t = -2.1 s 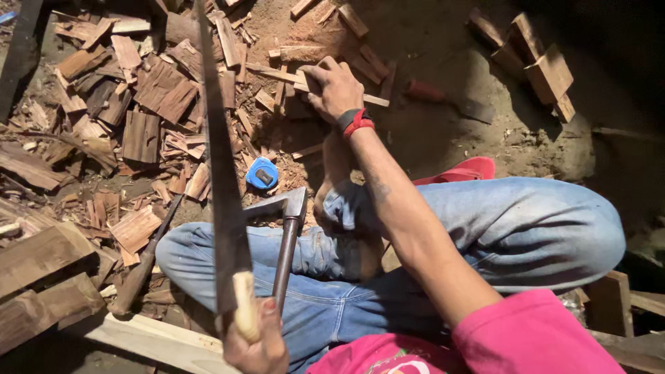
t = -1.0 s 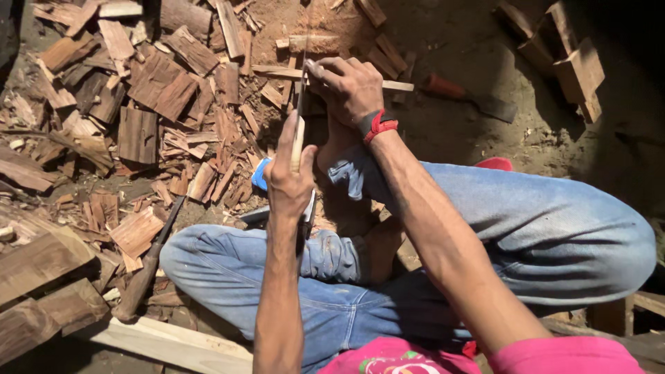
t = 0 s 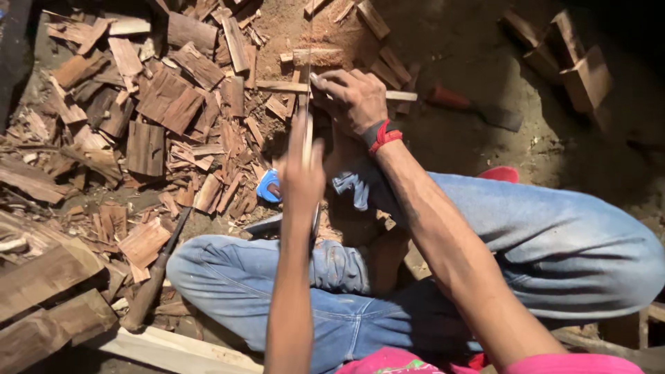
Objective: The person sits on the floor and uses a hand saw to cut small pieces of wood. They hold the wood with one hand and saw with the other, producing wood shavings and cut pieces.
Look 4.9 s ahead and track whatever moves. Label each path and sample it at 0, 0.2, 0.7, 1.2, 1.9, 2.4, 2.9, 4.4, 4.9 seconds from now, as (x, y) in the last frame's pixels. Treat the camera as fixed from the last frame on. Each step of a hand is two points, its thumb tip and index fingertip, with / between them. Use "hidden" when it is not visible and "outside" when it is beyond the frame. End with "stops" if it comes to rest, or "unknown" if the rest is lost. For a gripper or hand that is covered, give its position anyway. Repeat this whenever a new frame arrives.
hand saw with pale handle: (309, 93) (303, 159) (303, 123) (303, 100) (210, 162) (211, 148) (222, 118) (221, 117) (214, 113)
flat notched wooden board: (335, 91) (336, 84) (335, 80) (332, 65) (338, 90) (348, 116) (352, 136) (356, 107) (348, 102)
left hand: (318, 143)/(299, 111) (319, 236)/(300, 212) (314, 200)/(298, 171) (316, 167)/(301, 140) (230, 260)/(211, 231) (237, 224)/(218, 201) (249, 173)/(225, 154) (338, 130)/(324, 89) (242, 198)/(210, 164)
right hand: (318, 95)/(313, 77) (318, 91)/(316, 70) (324, 88)/(314, 61) (323, 79)/(323, 54) (333, 101)/(321, 72) (339, 143)/(355, 88) (356, 121)/(360, 80) (366, 93)/(375, 94) (354, 58)/(359, 39)

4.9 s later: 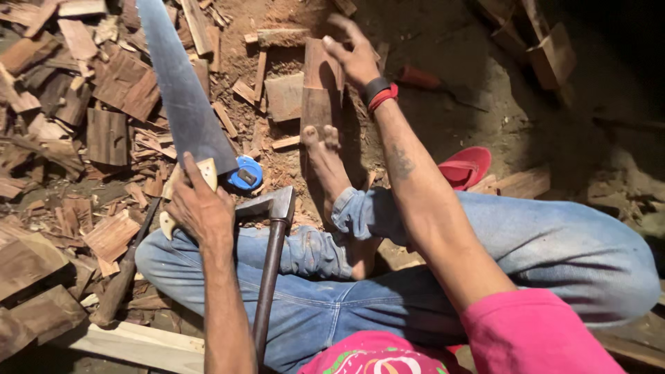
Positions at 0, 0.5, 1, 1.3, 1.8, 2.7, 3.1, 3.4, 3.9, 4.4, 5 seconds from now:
hand saw with pale handle: (185, 104) (269, 124) (315, 85) (319, 60) (320, 60) (313, 88) (321, 29) (311, 118) (309, 130) (310, 126) (315, 107)
flat notched wooden board: (322, 89) (313, 84) (309, 83) (309, 89) (311, 92) (310, 90) (312, 72) (308, 85) (308, 86) (308, 89) (305, 92)
left hand: (219, 190)/(183, 156) (280, 195)/(263, 173) (312, 163)/(301, 137) (319, 140)/(310, 111) (316, 150)/(313, 118) (314, 161)/(303, 135) (325, 101)/(315, 66) (309, 226)/(302, 197) (305, 246)/(297, 218) (301, 241)/(293, 212) (311, 205)/(304, 168)
right hand: (326, 45)/(329, 25) (325, 34)/(321, 28) (328, 35)/(327, 34) (331, 40)/(331, 39) (332, 44)/(332, 40) (331, 39)/(330, 38) (331, 40)/(329, 36) (330, 39)/(329, 37) stops

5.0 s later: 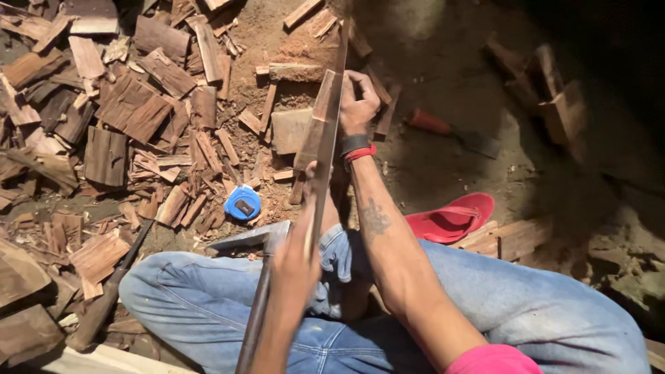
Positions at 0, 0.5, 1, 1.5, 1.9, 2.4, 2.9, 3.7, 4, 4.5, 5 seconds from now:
hand saw with pale handle: (327, 145) (326, 142) (324, 154) (325, 154) (323, 179) (324, 174) (331, 174) (344, 31) (327, 179) (324, 188) (322, 181)
flat notched wooden board: (318, 121) (319, 118) (317, 115) (319, 119) (323, 117) (328, 115) (325, 99) (323, 89) (326, 102) (323, 101) (324, 95)
left hand: (315, 243)/(310, 207) (314, 238)/(307, 207) (310, 260)/(306, 226) (309, 258)/(306, 225) (307, 300)/(298, 273) (307, 283)/(298, 258) (325, 291)/(315, 266) (336, 112)/(332, 65) (317, 294)/(310, 261) (312, 303)/(304, 276) (308, 300)/(299, 273)
right hand: (348, 75)/(348, 72) (348, 73)/(348, 71) (348, 71)/(347, 69) (348, 75)/(348, 74) (350, 74)/(350, 73) (359, 75)/(359, 70) (355, 44)/(352, 45) (350, 45)/(350, 42) (349, 45)/(349, 45) (351, 45)/(351, 43) (353, 41)/(353, 45)

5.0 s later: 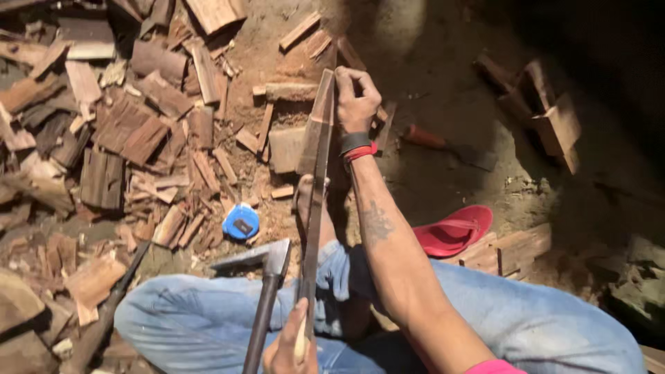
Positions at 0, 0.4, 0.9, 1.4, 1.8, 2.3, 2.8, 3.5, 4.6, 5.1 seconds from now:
hand saw with pale handle: (316, 203) (328, 127) (330, 116) (334, 73) (321, 123) (319, 125) (325, 90) (313, 199) (306, 217) (312, 185)
flat notched wooden board: (317, 122) (317, 123) (315, 124) (311, 104) (309, 122) (311, 114) (314, 101) (313, 122) stops
left hand: (305, 322)/(295, 293) (321, 204)/(312, 173) (326, 204)/(308, 169) (323, 153)/(318, 107) (331, 207)/(315, 174) (316, 193)/(310, 160) (324, 163)/(316, 132) (310, 303)/(294, 273) (300, 333)/(281, 310) (309, 290)/(295, 265)

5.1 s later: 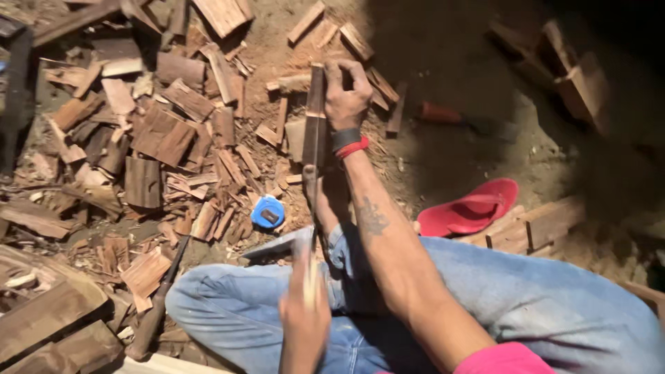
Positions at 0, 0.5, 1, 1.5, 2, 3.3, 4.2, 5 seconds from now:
hand saw with pale handle: (315, 177) (313, 183) (316, 149) (320, 136) (330, 100) (326, 72) (327, 137) (325, 170)
flat notched wooden board: (314, 114) (315, 115) (312, 124) (317, 119) (324, 104) (325, 93) (327, 113) (321, 97)
left hand: (319, 280)/(304, 256) (316, 270)/(303, 246) (317, 225)/(308, 198) (325, 203)/(316, 182) (332, 165)/(319, 128) (334, 143)/(321, 109) (338, 222)/(323, 191) (335, 257)/(314, 229)
right hand: (334, 67)/(335, 68) (334, 62)/(337, 63) (335, 68)/(338, 68) (335, 60)/(338, 63) (335, 66)/(336, 68) (352, 15)/(352, 42) (356, 21)/(353, 47) (353, 1)/(347, 25)

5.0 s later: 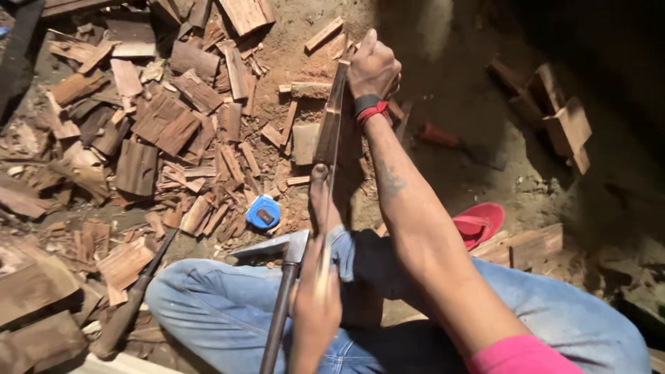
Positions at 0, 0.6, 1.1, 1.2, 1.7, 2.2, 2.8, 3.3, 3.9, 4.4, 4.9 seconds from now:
hand saw with pale handle: (334, 171) (333, 171) (329, 205) (341, 147) (264, 321) (239, 240) (272, 225) (299, 208) (318, 154) (313, 165) (313, 187)
flat notched wooden board: (331, 111) (328, 112) (329, 113) (330, 117) (334, 119) (342, 103) (341, 117) (344, 125) (347, 130) stops
left hand: (333, 256)/(317, 226) (332, 259)/(319, 232) (333, 322)/(317, 293) (333, 238)/(329, 202) (282, 339)/(258, 321) (266, 363)/(236, 347) (290, 327)/(258, 305) (304, 295)/(284, 265) (320, 212)/(302, 183) (320, 225)/(301, 194) (321, 266)/(299, 238)
right hand: (372, 31)/(363, 50) (360, 45)/(356, 57) (362, 41)/(354, 54) (367, 41)/(357, 55) (369, 38)/(366, 55) (319, 117)/(368, 83) (335, 118)/(331, 87) (333, 132)/(335, 101) (330, 135)/(324, 113) stops

